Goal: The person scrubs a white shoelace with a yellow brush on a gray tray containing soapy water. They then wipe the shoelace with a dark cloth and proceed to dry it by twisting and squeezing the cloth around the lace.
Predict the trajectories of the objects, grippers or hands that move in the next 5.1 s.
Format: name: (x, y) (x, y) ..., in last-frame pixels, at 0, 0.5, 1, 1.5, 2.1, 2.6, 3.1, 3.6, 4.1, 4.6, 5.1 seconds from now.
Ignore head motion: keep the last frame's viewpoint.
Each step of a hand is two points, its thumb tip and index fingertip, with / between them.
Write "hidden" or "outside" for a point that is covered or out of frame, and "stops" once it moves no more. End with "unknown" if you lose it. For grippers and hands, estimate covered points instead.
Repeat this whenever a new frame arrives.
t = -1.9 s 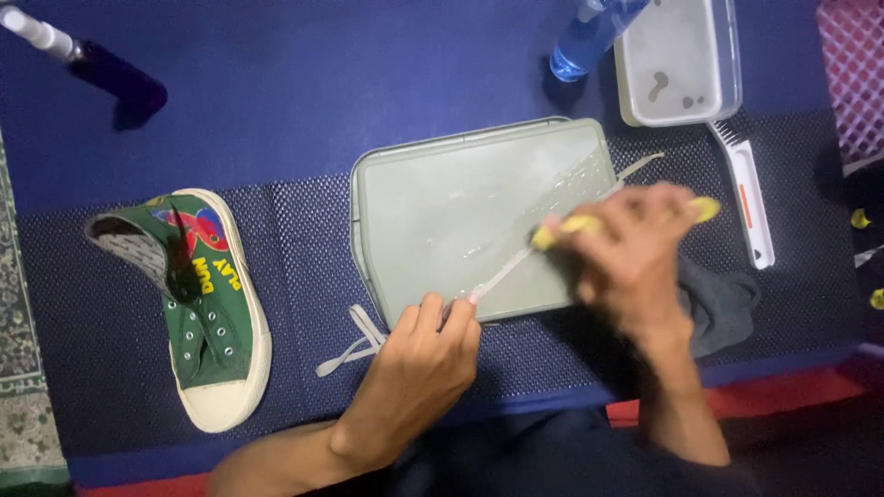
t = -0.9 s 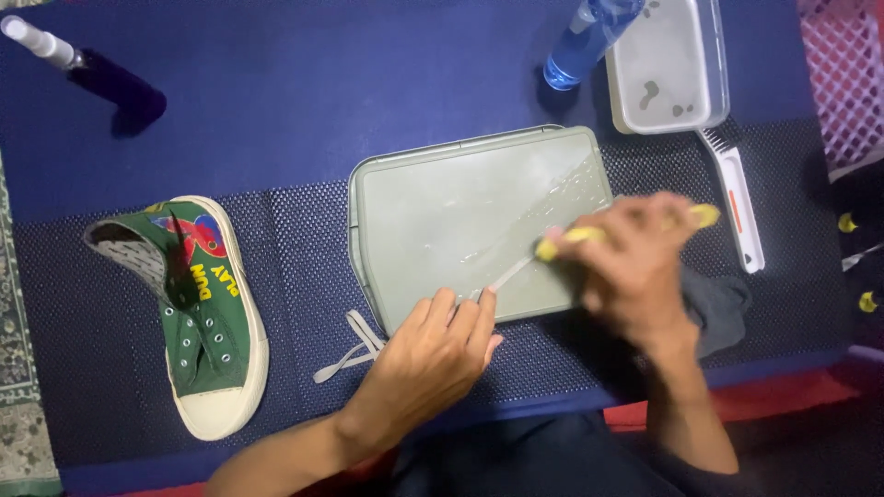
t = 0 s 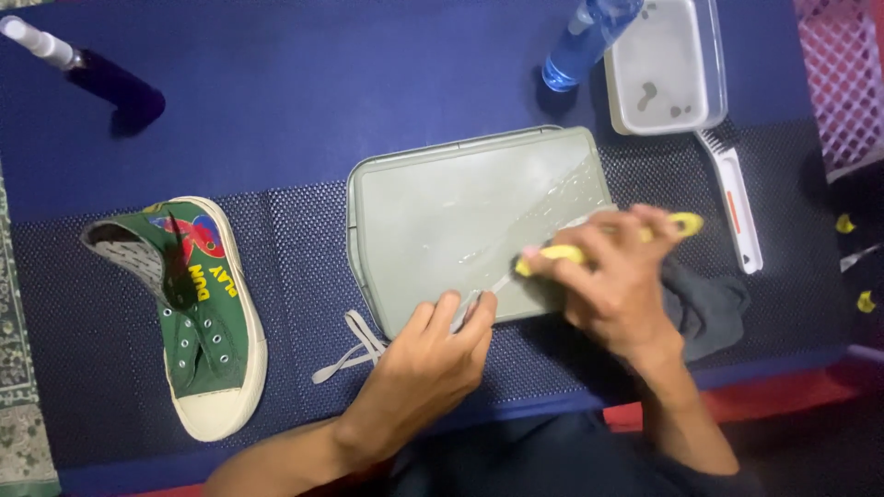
yellow brush: (608, 243) (616, 242) (619, 240) (626, 233) (665, 195) (683, 189) (665, 159) (673, 164) (650, 196) (586, 249) (566, 255)
white shoelace: (496, 287) (495, 286) (495, 288) (493, 289) (491, 291) (492, 289) (483, 293) (481, 298) (493, 291) (493, 290) (464, 313)
left hand: (483, 330)/(482, 298) (481, 334)/(485, 299) (475, 327)/(462, 332) (471, 334)/(470, 321) (466, 338)/(461, 345) (464, 338)/(460, 347) (427, 329)/(450, 321) (415, 326)/(445, 316) (473, 312)/(477, 303) (455, 332)/(489, 299) (446, 333)/(480, 305)
right hand: (536, 270)/(533, 259) (554, 266)/(536, 261) (552, 267)/(551, 261) (569, 253)/(550, 249) (600, 217)/(598, 201) (632, 257)/(621, 195) (644, 178)/(634, 151) (647, 166)/(644, 152) (637, 212)/(656, 176) (531, 284)/(511, 282) (511, 297)/(489, 288)

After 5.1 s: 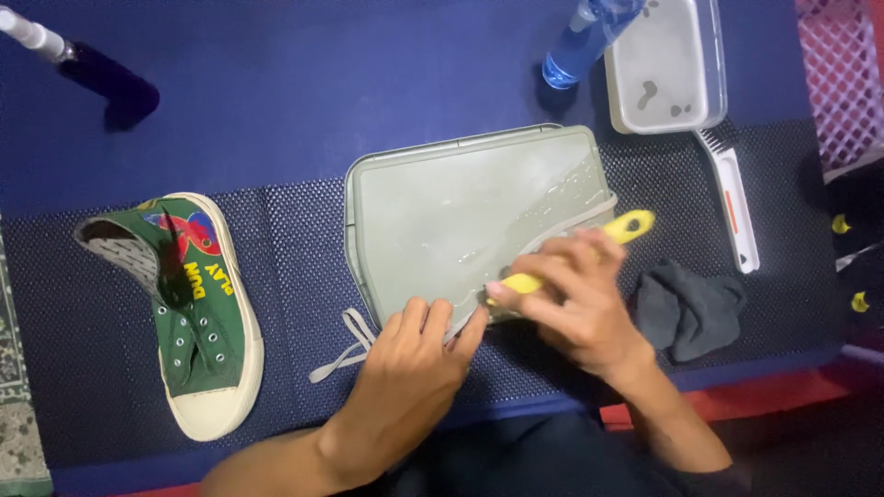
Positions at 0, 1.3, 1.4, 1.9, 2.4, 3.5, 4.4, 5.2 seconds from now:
yellow brush: (570, 257) (590, 252) (650, 213) (661, 207) (660, 205) (658, 217) (676, 203) (710, 188)
white shoelace: (467, 315) (495, 298) (500, 293) (510, 287) (520, 276) (511, 284) (513, 285) (503, 295)
left hand: (448, 334)/(483, 307) (474, 338)/(473, 350) (483, 334)/(484, 328) (508, 331)/(500, 294) (496, 329)/(480, 339) (519, 332)/(501, 316) (517, 340)/(500, 292) (491, 317)/(481, 316)
right hand: (515, 299)/(492, 289) (543, 284)/(517, 276) (560, 232)/(579, 229) (568, 224)/(590, 229) (569, 227)/(590, 230) (562, 234)/(582, 244) (600, 209)/(596, 222) (673, 197)/(621, 200)

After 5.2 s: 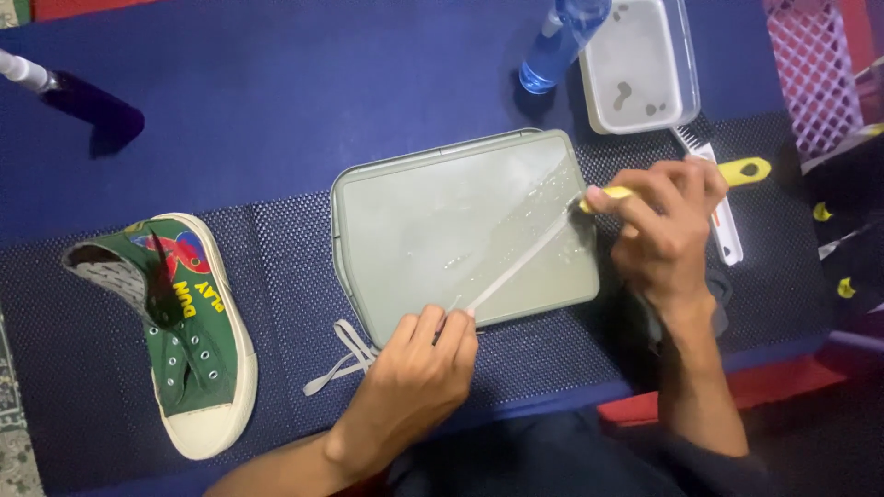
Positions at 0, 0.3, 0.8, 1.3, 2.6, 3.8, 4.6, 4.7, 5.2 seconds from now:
yellow brush: (671, 186) (660, 202) (619, 183) (614, 203) (611, 220) (640, 186) (661, 179) (617, 210) (639, 187)
left hand: (468, 324)/(459, 323) (468, 324)/(454, 334) (435, 313)/(463, 303) (450, 320)/(457, 312) (466, 325)/(480, 307) (444, 347)/(483, 311) stops
right hand: (638, 196)/(589, 203) (593, 214)/(578, 228) (589, 208)/(596, 163) (601, 221)/(552, 200) (562, 238)/(540, 237) (571, 208)/(574, 207) (588, 204)/(585, 204) (537, 256)/(573, 254) (549, 225)/(577, 224)

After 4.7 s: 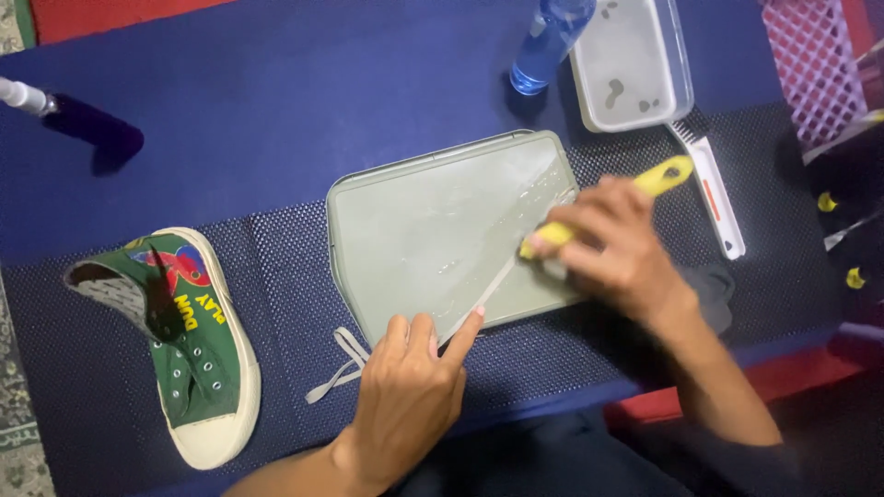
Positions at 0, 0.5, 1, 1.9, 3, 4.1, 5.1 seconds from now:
yellow brush: (606, 208) (627, 184) (646, 169) (620, 196) stops
white shoelace: (486, 295) (485, 297) (485, 298) (482, 297) (527, 260) (494, 343) (448, 376)
dark cloth: (704, 297) (704, 297) (704, 297) (704, 297) (704, 297) (611, 265) (563, 287)
left hand: (439, 348)/(480, 311) (433, 350)/(478, 313) (435, 349)/(478, 313) (435, 349)/(475, 312) (514, 270)/(510, 257) (601, 251)/(597, 246) (357, 173)/(351, 188)
right hand: (529, 257)/(564, 254) (539, 225)/(567, 223) (557, 202)/(579, 195) (534, 241)/(554, 237) (680, 206)/(689, 178) (679, 252)/(641, 241) (573, 273)/(561, 271)

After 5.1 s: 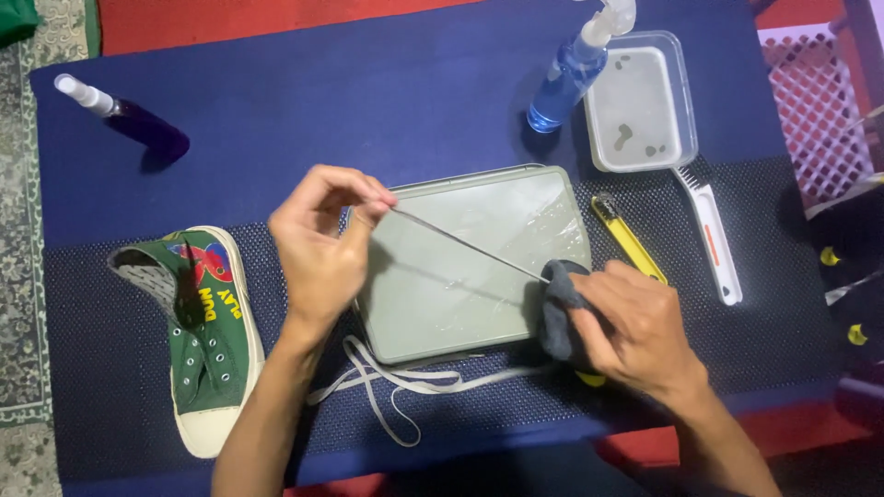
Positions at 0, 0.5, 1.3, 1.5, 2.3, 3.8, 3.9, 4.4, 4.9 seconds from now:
white shoelace: (449, 380) (452, 386) (497, 285) (451, 252) (457, 259) (441, 255) (443, 259) (344, 220) (392, 295)
dark cloth: (562, 309) (537, 288) (540, 292) (586, 293) (595, 306) (634, 308) (666, 318) (557, 314) (597, 345)
left hand: (387, 190)/(380, 202) (493, 266)/(497, 269) (495, 270)/(467, 286) (299, 237)/(327, 217) (342, 217)/(334, 235) (264, 253)/(291, 229) (251, 250)/(262, 227) (503, 303)/(482, 319) (342, 299)/(349, 314)
right hand: (572, 298)/(561, 296) (538, 300)/(530, 281) (549, 300)/(546, 292) (597, 294)/(612, 300) (615, 309)/(604, 298) (653, 308)/(628, 295) (681, 316)/(664, 305) (571, 310)/(568, 310) (606, 338)/(598, 339)

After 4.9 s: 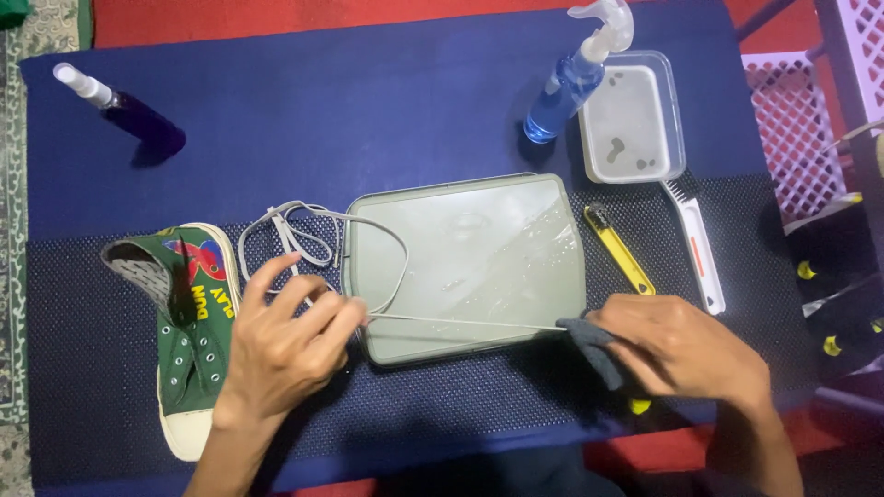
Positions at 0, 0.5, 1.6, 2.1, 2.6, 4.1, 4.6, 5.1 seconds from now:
white shoelace: (394, 294) (347, 218) (364, 216) (365, 213) (368, 217) (372, 217) (361, 217) (362, 216)
dark cloth: (594, 347) (576, 348) (665, 305) (629, 302) (637, 270) (608, 335) (593, 330) (591, 306)
left hand: (346, 296)/(351, 312) (482, 329)/(477, 284) (466, 282)/(474, 276) (478, 289)/(500, 259) (589, 371)/(577, 368) (593, 337)/(615, 327) (570, 339)/(580, 318) (571, 327)/(582, 323)
right hand: (602, 340)/(594, 341) (574, 329)/(554, 320) (698, 292)/(712, 270) (650, 294)/(658, 256) (621, 324)/(625, 300) (604, 339)/(631, 315) (601, 332)/(617, 306) (562, 323)/(573, 320)

